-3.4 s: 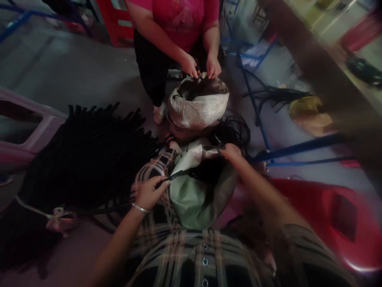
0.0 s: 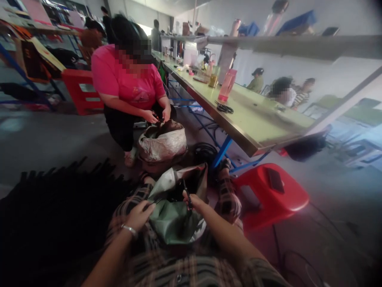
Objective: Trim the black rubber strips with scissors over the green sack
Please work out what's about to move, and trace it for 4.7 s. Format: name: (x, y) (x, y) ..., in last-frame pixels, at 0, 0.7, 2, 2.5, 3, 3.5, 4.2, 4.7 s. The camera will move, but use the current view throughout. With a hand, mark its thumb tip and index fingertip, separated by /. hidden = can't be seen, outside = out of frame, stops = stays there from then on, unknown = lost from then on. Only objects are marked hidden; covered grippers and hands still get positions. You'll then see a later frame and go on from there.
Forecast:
black-handled scissors: (188, 199) (186, 221) stops
black rubber strip: (153, 203) (172, 208) (174, 207) stops
left hand: (155, 206)/(153, 210) (173, 211)/(172, 213) (174, 211)/(176, 207) (173, 212)/(175, 210) (175, 207)/(174, 206) (178, 212)/(177, 210) (178, 214)/(178, 212) (177, 210)/(176, 210)
right hand: (184, 191)/(184, 201) (185, 224)/(179, 225) (182, 225)/(183, 233) (181, 227)/(185, 232) (179, 232)/(177, 232) (177, 234)/(174, 231) (180, 233)/(176, 231) (182, 229)/(182, 234)

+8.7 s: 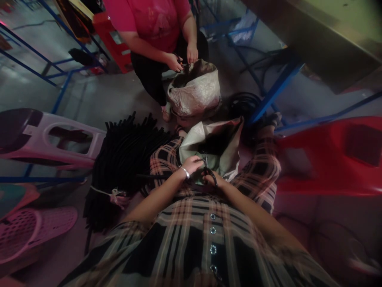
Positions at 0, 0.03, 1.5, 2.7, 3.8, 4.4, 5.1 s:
black-handled scissors: (207, 171) (207, 171) (210, 168) (212, 156) (212, 166) (214, 172) (207, 175)
black rubber strip: (202, 159) (202, 160) (197, 158) (193, 161) (186, 163) (189, 165) (196, 162)
left hand: (204, 163)/(202, 163) (204, 163)/(202, 164) (196, 162)/(196, 163) (192, 164)/(192, 163) (188, 167)/(187, 165) (190, 170)/(189, 169) (197, 166)/(197, 164)
right hand: (204, 178)/(202, 175) (205, 178)/(202, 175) (208, 173)/(209, 178) (214, 160)/(204, 162) (212, 169)/(201, 170) (208, 175)/(203, 176) (202, 180)/(202, 185)

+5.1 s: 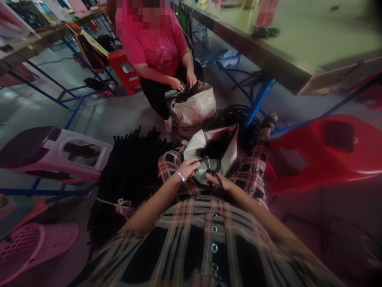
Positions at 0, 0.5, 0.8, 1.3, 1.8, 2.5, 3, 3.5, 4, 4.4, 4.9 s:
right hand: (207, 175)/(207, 182) (205, 178)/(208, 182) (208, 177)/(210, 181) (209, 178)/(209, 182) (209, 177)/(211, 182) (211, 174)/(206, 176) (206, 184)/(203, 181) (210, 182)/(208, 185) (211, 178)/(211, 182) stops

